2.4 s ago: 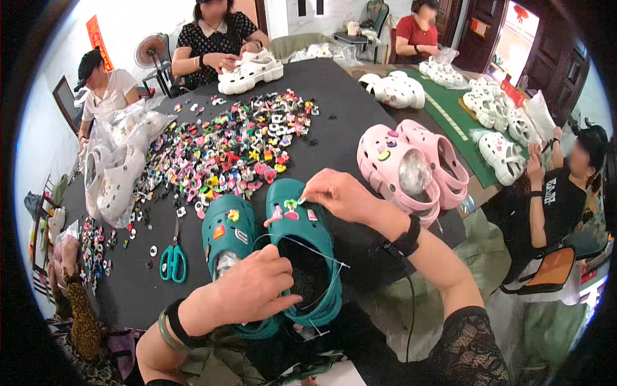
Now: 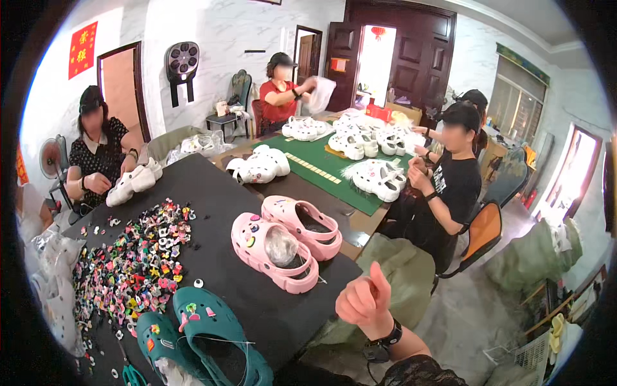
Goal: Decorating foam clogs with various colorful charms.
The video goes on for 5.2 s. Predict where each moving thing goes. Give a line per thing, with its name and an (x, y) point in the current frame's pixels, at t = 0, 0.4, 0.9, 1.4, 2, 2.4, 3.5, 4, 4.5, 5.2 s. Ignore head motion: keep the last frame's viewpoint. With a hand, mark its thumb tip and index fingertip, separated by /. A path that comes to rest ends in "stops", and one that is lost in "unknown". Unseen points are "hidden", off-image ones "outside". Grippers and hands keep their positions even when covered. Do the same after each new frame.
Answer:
pair of teal clogs: (198, 345) (198, 345) (198, 345) (198, 345) (198, 345) (198, 345) (198, 345) (189, 323) (213, 347) (217, 339)
pair of pink clogs: (286, 241) (286, 241) (286, 241) (286, 241) (283, 241) (283, 241) (343, 203) stops
left hand: outside/(150, 385) outside outside/(157, 366) outside/(162, 369) outside/(151, 366) outside/(145, 376) unknown
right hand: (374, 261)/(354, 289) (328, 306)/(300, 267) (271, 295)/(271, 291) (268, 305)/(270, 303) (299, 250)/(306, 237) (292, 244)/(296, 237) (334, 207)/(332, 199) (217, 361)/(211, 350) (240, 352)/(231, 342) (226, 352)/(241, 334)

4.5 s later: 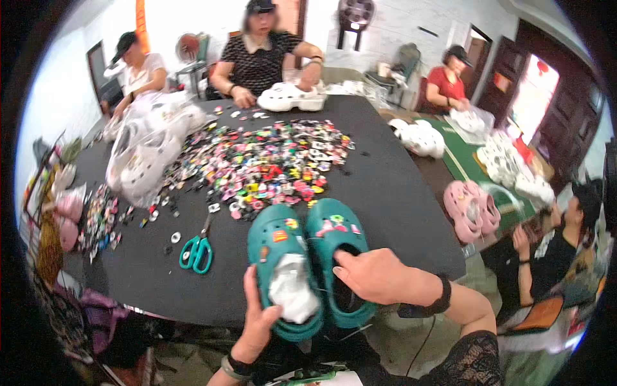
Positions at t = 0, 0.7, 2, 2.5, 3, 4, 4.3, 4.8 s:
pair of teal clogs: (310, 265) (322, 261) (413, 226) (430, 206) (389, 230) (365, 243) (366, 232) (456, 190)
left hand: (280, 309)/(256, 266) (318, 328)/(278, 286) (283, 284)/(283, 271) (290, 293)/(284, 277) (305, 289)/(295, 268) (364, 284)/(339, 247) (307, 279)/(271, 252) (312, 288)/(281, 263)
right hand: (343, 282)/(340, 268) (324, 275)/(345, 267) (400, 222)/(405, 228) (435, 219)/(438, 218) (408, 241)/(412, 233) (402, 236)/(401, 231) (411, 216)/(407, 216) (427, 189)/(423, 186)

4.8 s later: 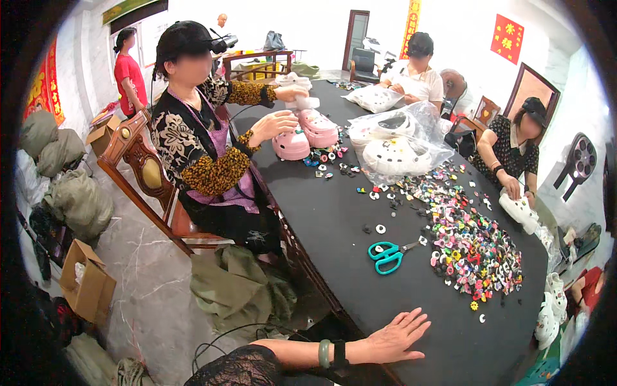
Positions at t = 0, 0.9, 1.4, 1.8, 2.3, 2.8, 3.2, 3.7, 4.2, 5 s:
pair of teal clogs: (542, 372) outside stops
pair of pink clogs: (305, 133) (305, 133) (305, 133) (305, 133) (305, 133) (305, 133) (305, 133) (376, 247) (366, 252) (401, 292)
left hand: (421, 354)/(427, 321) (419, 355)/(422, 334) (406, 288)/(409, 271) (391, 276)/(391, 250) (377, 269)/(366, 239) (365, 271)/(363, 257) (331, 263)/(335, 257) (356, 203)/(373, 200) (363, 205)/(372, 211) (419, 280)/(426, 280)
right hand: (521, 364)/(522, 360) (527, 376)/(531, 373) (435, 336)/(437, 334) (436, 326)/(437, 325) (435, 327)/(437, 327) (429, 329)/(428, 328) (431, 326)/(433, 323) (411, 347)/(413, 343) (382, 322)/(426, 280) (451, 329)/(462, 313)

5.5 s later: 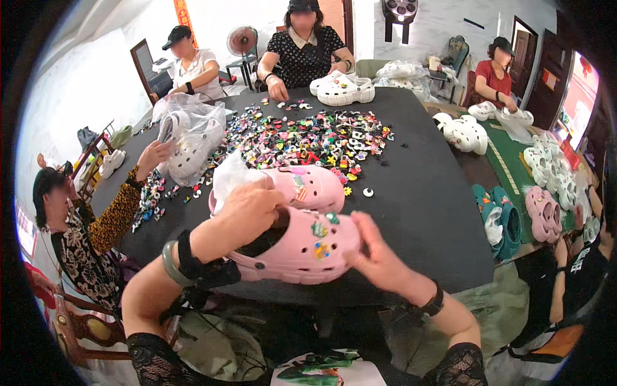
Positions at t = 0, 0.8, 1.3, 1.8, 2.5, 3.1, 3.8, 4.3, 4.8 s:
pair of pink clogs: (289, 224) (331, 253) (330, 248) (329, 248) (332, 251) (328, 244) (322, 256) (325, 253) (327, 252)
round white charm: (368, 192) (368, 192) (368, 192) (376, 195) (366, 192) (367, 193) hidden hidden (365, 205)
left hand: (274, 211)/(279, 205) (341, 287)/(330, 264) (338, 289)/(326, 269) (343, 286)/(329, 266) (340, 284)/(329, 265) (290, 245)/(286, 225) (302, 248)/(293, 236) (297, 244)/(292, 228) (308, 257)/(312, 233)
right hand: (345, 256)/(354, 216) (376, 204)/(366, 198) (387, 191)/(384, 189) (374, 200)/(376, 192) (363, 197)/(360, 190) (363, 196)/(363, 194) (327, 225)/(321, 219) (338, 209)/(336, 206) (354, 199)/(356, 191)

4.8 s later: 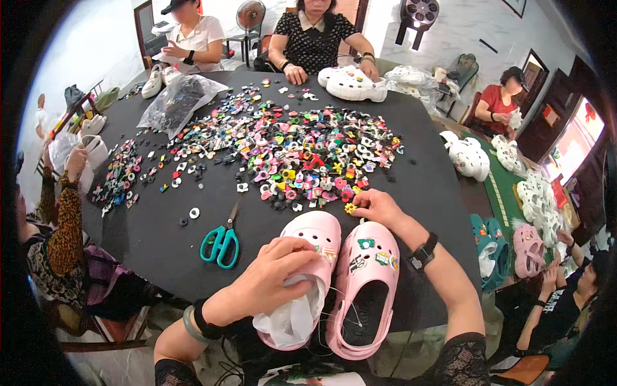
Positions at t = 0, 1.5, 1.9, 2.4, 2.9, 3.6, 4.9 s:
yellow flower charm: (350, 207) (317, 239) (317, 236) (304, 241) (305, 240) (313, 240) (316, 233)
left hand: (307, 285)/(316, 260) (307, 273)/(314, 253) (304, 274)/(314, 252) (296, 276)/(305, 256) (298, 279)/(306, 255) (303, 277)/(306, 255) (268, 267)/(277, 253)
right hand: (353, 213)/(356, 204) (320, 240)/(326, 229) (317, 235)/(315, 226) (315, 244)/(316, 239) (318, 246)/(315, 239) (334, 247)/(321, 241) (371, 325)/(369, 311)

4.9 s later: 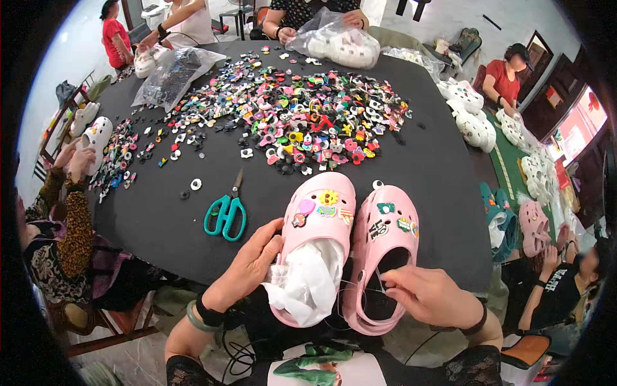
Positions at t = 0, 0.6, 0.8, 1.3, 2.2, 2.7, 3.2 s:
pair of pink clogs: (345, 253) (331, 248) (352, 243) (361, 237) (499, 193) (494, 219) (508, 237)
left hand: (277, 238)/(285, 222) (251, 240)/(265, 228) (275, 253)/(283, 232) (295, 267)/(296, 243) (209, 281)/(210, 265) (177, 303)/(176, 291) (193, 297)/(191, 289)
right hand: (389, 296)/(387, 281) (331, 276)/(355, 249) (340, 260)/(374, 227) (363, 230)/(374, 226) (512, 205)/(515, 195) (501, 221)/(504, 217) (504, 231)/(503, 225)

